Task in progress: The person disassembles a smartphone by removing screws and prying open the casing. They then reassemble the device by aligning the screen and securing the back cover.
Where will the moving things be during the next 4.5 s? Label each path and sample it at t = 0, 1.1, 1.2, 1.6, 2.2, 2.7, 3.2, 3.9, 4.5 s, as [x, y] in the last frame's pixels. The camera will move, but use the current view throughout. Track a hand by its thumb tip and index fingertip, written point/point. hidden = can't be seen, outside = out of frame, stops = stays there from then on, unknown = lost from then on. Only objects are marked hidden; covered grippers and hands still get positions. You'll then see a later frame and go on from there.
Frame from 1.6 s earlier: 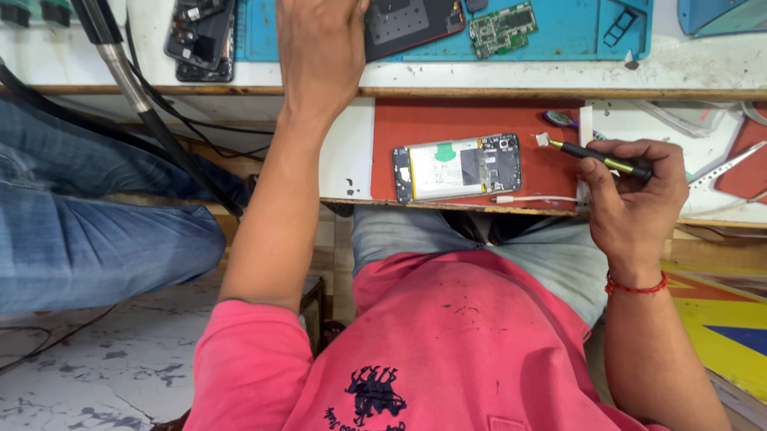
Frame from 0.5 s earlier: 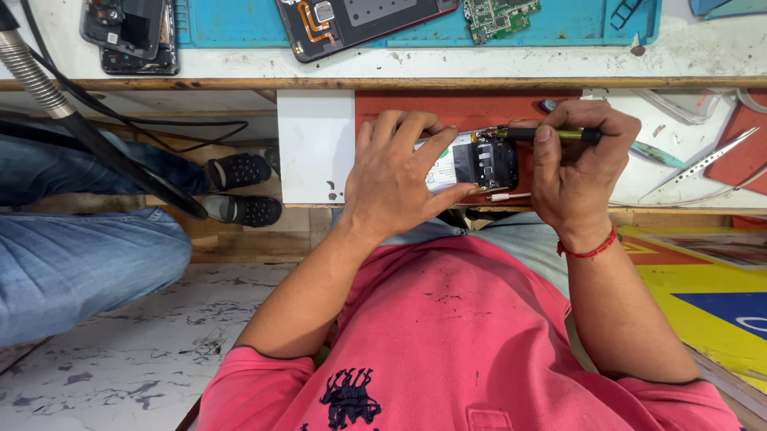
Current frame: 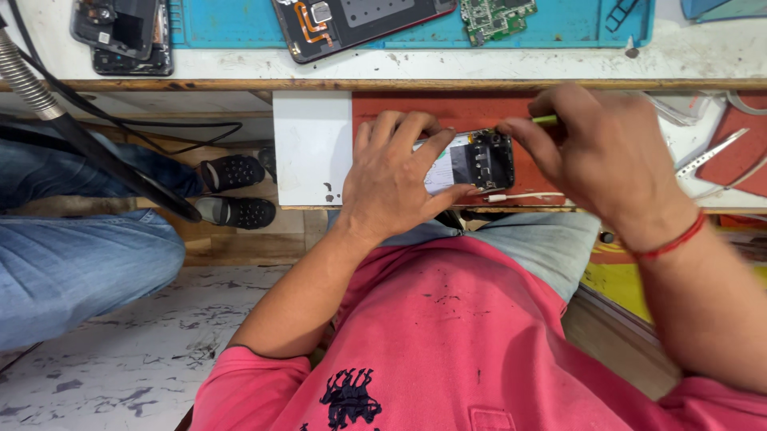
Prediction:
black and green screwdriver: [539, 121] hidden hidden hidden hidden hidden hidden [499, 117] [516, 110]
right hand: [515, 130]/[539, 116] [481, 129]/[506, 103] [486, 133]/[498, 114] [500, 133]/[503, 107] [500, 129]/[503, 106] [514, 124]/[502, 106] [514, 114]/[507, 100] [509, 116]/[513, 92] [510, 128]/[519, 98]

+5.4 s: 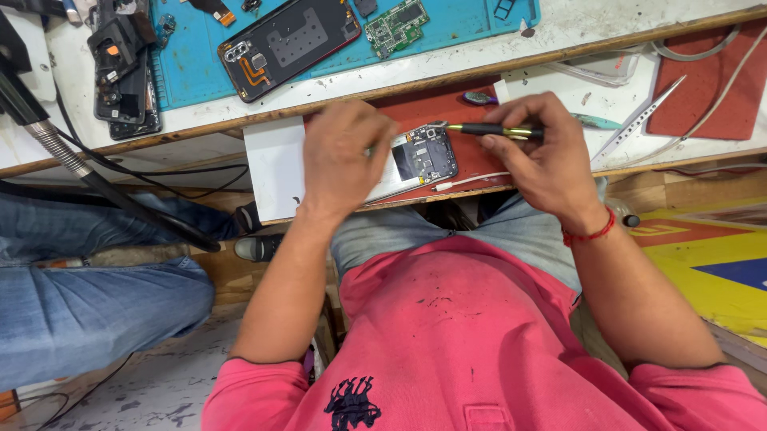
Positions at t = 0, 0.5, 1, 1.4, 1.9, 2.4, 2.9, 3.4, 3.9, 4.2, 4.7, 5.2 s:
black and green screwdriver: [491, 129] [492, 130] [511, 121] [508, 88] [491, 93] [473, 106] [435, 111] [439, 108] hidden hidden hidden hidden
left hand: [390, 127]/[384, 127] [261, 65]/[265, 49] [347, 115]/[324, 110] [413, 198]/[385, 135] [413, 196]/[385, 136] [410, 193]/[385, 133] [405, 193]/[380, 136] [403, 194]/[381, 136] [447, 118]/[449, 102] [453, 121]/[450, 109] [440, 124]/[444, 114] [443, 114]/[439, 101]
right hand: [491, 138]/[513, 122] [488, 138]/[512, 133] [513, 123]/[544, 107] [506, 91]/[562, 56] [488, 103]/[528, 78] [452, 109]/[480, 86] [447, 121]/[447, 107] [443, 118]/[441, 87] [402, 148]/[398, 43] [408, 150]/[406, 43] [379, 121]/[384, 15] [374, 145]/[368, 19]

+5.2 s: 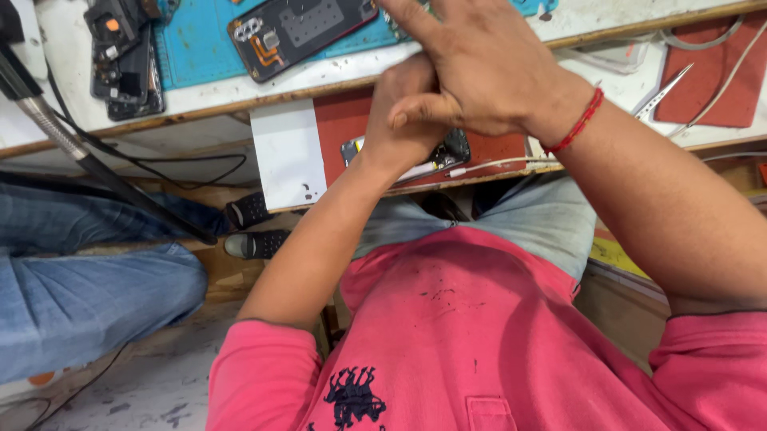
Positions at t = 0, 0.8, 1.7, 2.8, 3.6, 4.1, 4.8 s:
black and green screwdriver: hidden hidden [453, 86] [472, 110] [501, 114] stops
black motherboard cover plate: [437, 135] [437, 135] [437, 135] [437, 135] [438, 133] [467, 109] outside
left hand: [454, 96]/[450, 82] [449, 106]/[447, 93] [448, 141]/[433, 98] [256, 41]/[261, 29] [404, 191]/[379, 121] stops
right hand: [389, 126]/outside [391, 121]/outside [471, 93]/[476, 74] [465, 157]/[482, 141] [431, 151]/[441, 135] [482, 112]/[484, 117] [324, 3]/outside

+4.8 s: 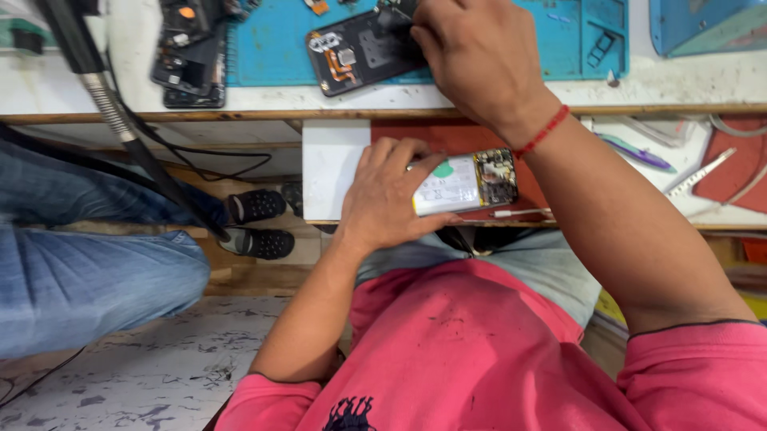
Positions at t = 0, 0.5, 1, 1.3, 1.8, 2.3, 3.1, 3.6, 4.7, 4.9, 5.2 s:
opened smartphone with white battery: [455, 183] [456, 183] [486, 184] [483, 190] [482, 187] [487, 185] [472, 183] [491, 197] stops
black motherboard cover plate: [398, 14] [401, 33] stops
left hand: [452, 220]/[443, 156] [459, 221]/[440, 156] [480, 202]/[463, 170] [477, 202]/[459, 179] [481, 203]/[467, 185] [479, 201]/[466, 183] [468, 199]/[450, 178] [480, 220]/[474, 191] [487, 220]/[481, 193] [488, 219]/[473, 190] [484, 216]/[469, 190]
right hand: [422, 37]/[431, 30] [513, 129]/[524, 115] [514, 193]/[528, 185] [507, 191]/[520, 185] [507, 190]/[524, 185] [513, 186]/[517, 186] [513, 196]/[542, 193] [506, 197]/[514, 190] [502, 200]/[522, 194] [519, 196]/[550, 197] [525, 199]/[535, 192]

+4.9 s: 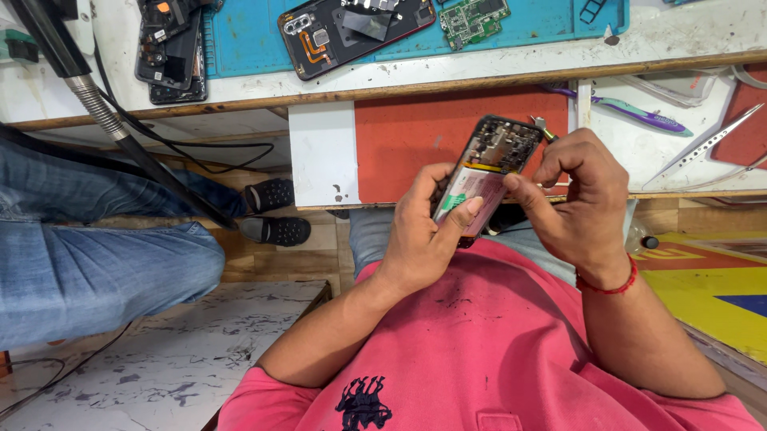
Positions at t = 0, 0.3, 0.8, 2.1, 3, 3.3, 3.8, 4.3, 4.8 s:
opened smartphone with white battery: [479, 180] [480, 178] [481, 182] [421, 141] [466, 143] [465, 215] [453, 283] [444, 279] [432, 214]
left hand: [475, 201]/[460, 171] [471, 197]/[457, 171] [477, 205]/[467, 174] [395, 172]/[432, 99] [451, 160]/[482, 96] [456, 216]/[477, 224] [438, 290]/[463, 291] [425, 286]/[464, 256] [414, 266]/[432, 157]
right hand: [508, 175]/[539, 174] [516, 177]/[526, 170] [514, 177]/[521, 167] [435, 197]/[437, 168] [446, 208]/[458, 203] [451, 274]/[461, 282] [437, 335]/[457, 348] [441, 324]/[451, 333] [441, 270]/[449, 251]

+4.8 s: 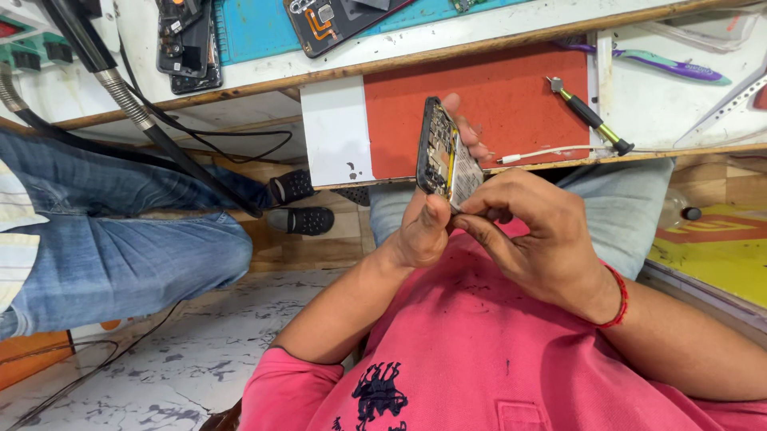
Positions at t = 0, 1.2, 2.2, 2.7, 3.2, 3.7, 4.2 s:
opened smartphone with white battery: [448, 162] [472, 142] [490, 109] [498, 117] [495, 117] [415, 84] [464, 87]
left hand: [429, 210]/[448, 106] [400, 136]/[495, 89] [448, 150]/[517, 84] [471, 157]/[526, 87] [475, 156]/[525, 88] [333, 72]/[425, 23] [403, 76]/[432, 39]
right hand: [460, 221]/[468, 199] [498, 165]/[487, 140] [523, 109]/[508, 104] [516, 127]/[521, 114] [486, 152]/[502, 132] [478, 139]/[512, 64] [490, 136]/[485, 102]

